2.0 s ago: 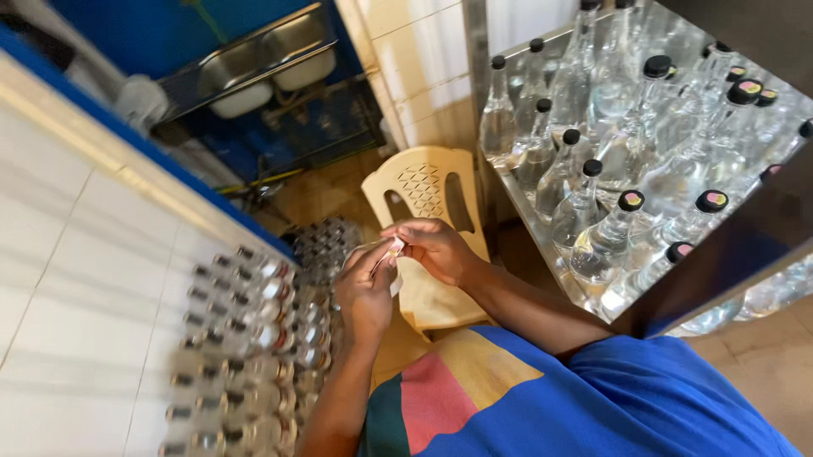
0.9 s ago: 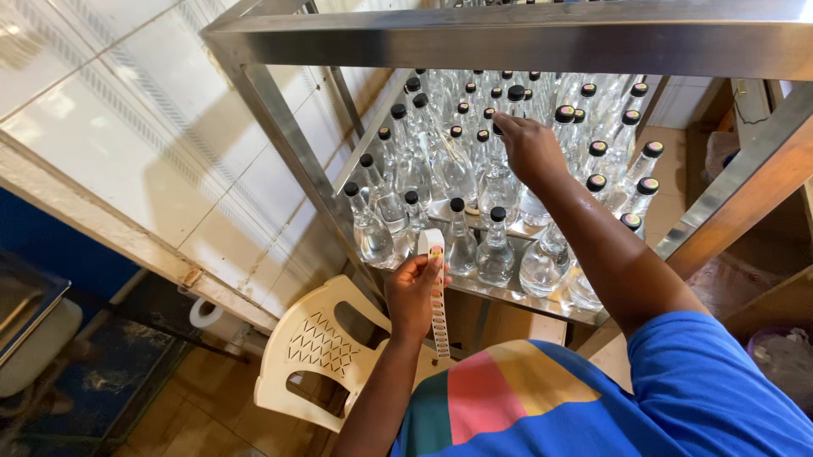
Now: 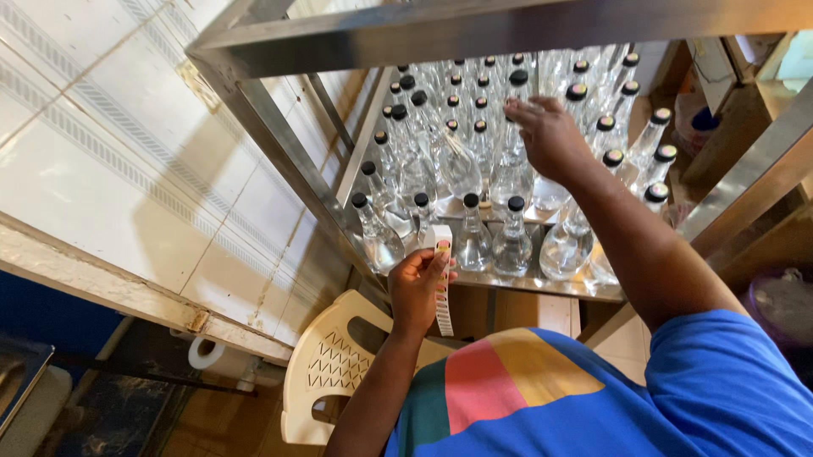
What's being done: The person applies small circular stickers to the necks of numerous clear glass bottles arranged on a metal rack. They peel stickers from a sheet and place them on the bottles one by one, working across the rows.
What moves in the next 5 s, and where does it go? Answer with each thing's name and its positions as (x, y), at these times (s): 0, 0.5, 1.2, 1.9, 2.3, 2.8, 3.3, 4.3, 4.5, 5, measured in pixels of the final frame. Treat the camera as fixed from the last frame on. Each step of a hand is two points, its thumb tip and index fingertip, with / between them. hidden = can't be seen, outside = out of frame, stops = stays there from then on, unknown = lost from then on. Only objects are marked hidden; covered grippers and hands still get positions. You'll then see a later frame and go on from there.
white strip of round stickers: (443, 277) (443, 254) (467, 221) (464, 230) (466, 218) (464, 225) (465, 223) (445, 235) (430, 236) (418, 236)
left hand: (445, 254)/(447, 256) (449, 218)/(450, 221) (473, 207)/(468, 188) (471, 208)/(468, 198) (473, 208)/(471, 198) (471, 211)/(469, 200) (471, 210)/(468, 200) (445, 211)/(442, 208) (424, 202)/(424, 204) (419, 219)/(416, 210)
right hand: (525, 132)/(504, 111) (520, 133)/(528, 106) (481, 169)/(477, 168) (531, 84)/(519, 65) (534, 80)/(522, 65) (532, 83)/(531, 74) (533, 87)/(516, 65) (528, 67)/(535, 60) (432, 185)/(425, 167) (413, 198)/(406, 201)

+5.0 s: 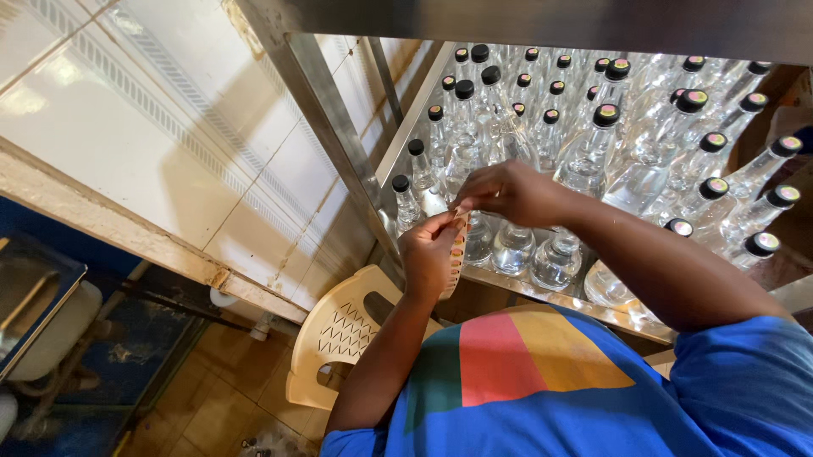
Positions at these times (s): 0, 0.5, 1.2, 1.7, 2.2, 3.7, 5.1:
white strip of round stickers: (457, 246) (449, 237) (445, 240) (463, 242) (453, 223) (453, 232) (453, 255)
tall clear glass bottle with black cap: (509, 131) (509, 131) (509, 131) (509, 131) (509, 131) (509, 158) (519, 166)
left hand: (461, 225)/(460, 214) (447, 227)/(446, 218) (445, 225)/(441, 217) (465, 218)/(457, 209) (456, 223)/(447, 207) (453, 228)/(450, 211) (459, 238)/(454, 234)
right hand: (461, 206)/(452, 206) (462, 89)/(458, 67) (482, 91)/(478, 78) (449, 216)/(445, 206) (454, 202)/(446, 182) (483, 80)/(481, 62) (538, 113)/(546, 58)

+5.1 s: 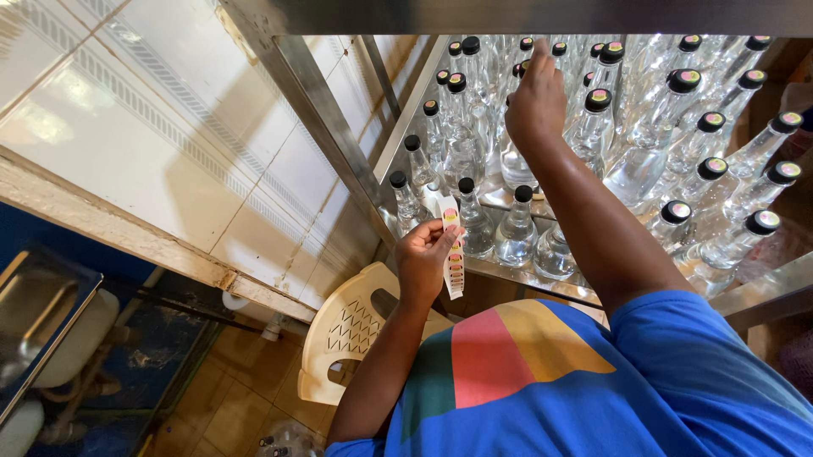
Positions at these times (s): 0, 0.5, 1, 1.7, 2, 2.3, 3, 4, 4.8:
white strip of round stickers: (452, 246) (454, 246) (437, 255) (466, 223) (470, 227) (462, 232) (441, 241) (423, 240) (422, 239)
tall clear glass bottle with black cap: (516, 155) (517, 157) (503, 149) (487, 163) (521, 133) stops
left hand: (458, 230)/(453, 226) (457, 228)/(456, 224) (437, 231)/(433, 223) (477, 237)/(464, 211) (479, 234)/(473, 234) (470, 234)/(463, 238) (437, 222)/(437, 219) (424, 222)/(418, 222) (409, 217)/(404, 223)
right hand: (533, 101)/(539, 45) (526, 95)/(535, 47) (429, 239)/(421, 214) (467, 159)/(478, 137) (512, 101)/(533, 82) (514, 98)/(569, 50) (433, 228)/(430, 214) (501, 61)/(465, 32) (473, 46)/(483, 33)

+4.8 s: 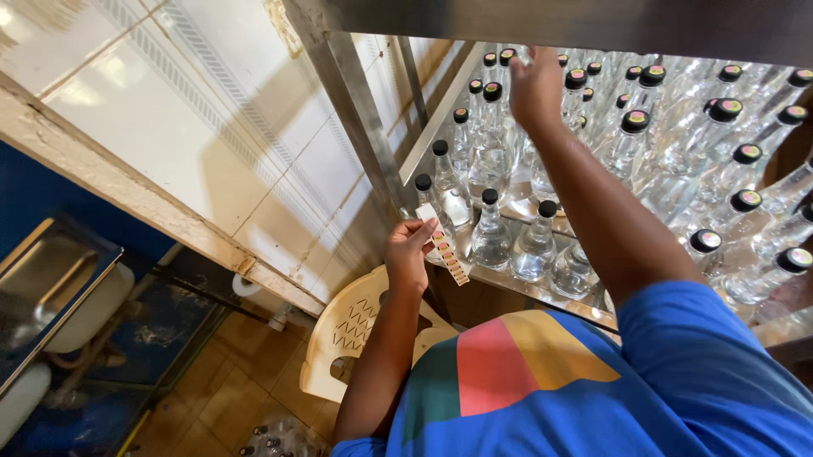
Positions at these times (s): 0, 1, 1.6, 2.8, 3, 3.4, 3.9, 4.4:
white strip of round stickers: (443, 244) (425, 251) (428, 259) (430, 267) (431, 254) (427, 260) (438, 265) (455, 260)
left hand: (433, 221)/(427, 226) (434, 243)/(423, 229) (431, 237)/(422, 227) (430, 239)/(427, 229) (433, 241)/(427, 230) (429, 242)/(423, 233) (431, 243)/(426, 235) (465, 250)/(459, 242)
right hand: (515, 58)/(525, 46) (427, 181)/(423, 173) (436, 195)/(416, 179) (437, 211)/(432, 211) (441, 155)/(438, 145) (442, 156)/(437, 140) (452, 168)/(466, 135) (461, 245)/(456, 239)

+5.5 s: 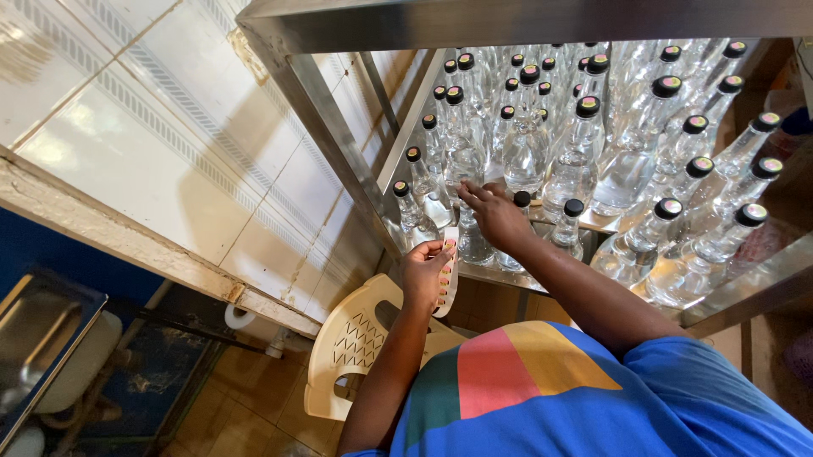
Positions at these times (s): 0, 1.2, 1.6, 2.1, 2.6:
white strip of round stickers: (447, 267) (489, 273) (492, 265) stops
left hand: (456, 251)/(449, 245) (489, 259)/(493, 244) (495, 257)/(493, 247) (495, 249)/(491, 242) (500, 249)/(497, 243)
right hand: (478, 215)/(457, 189) (499, 233)/(493, 236) (528, 210)/(520, 195) (525, 210)/(514, 197) (508, 236)/(504, 223)

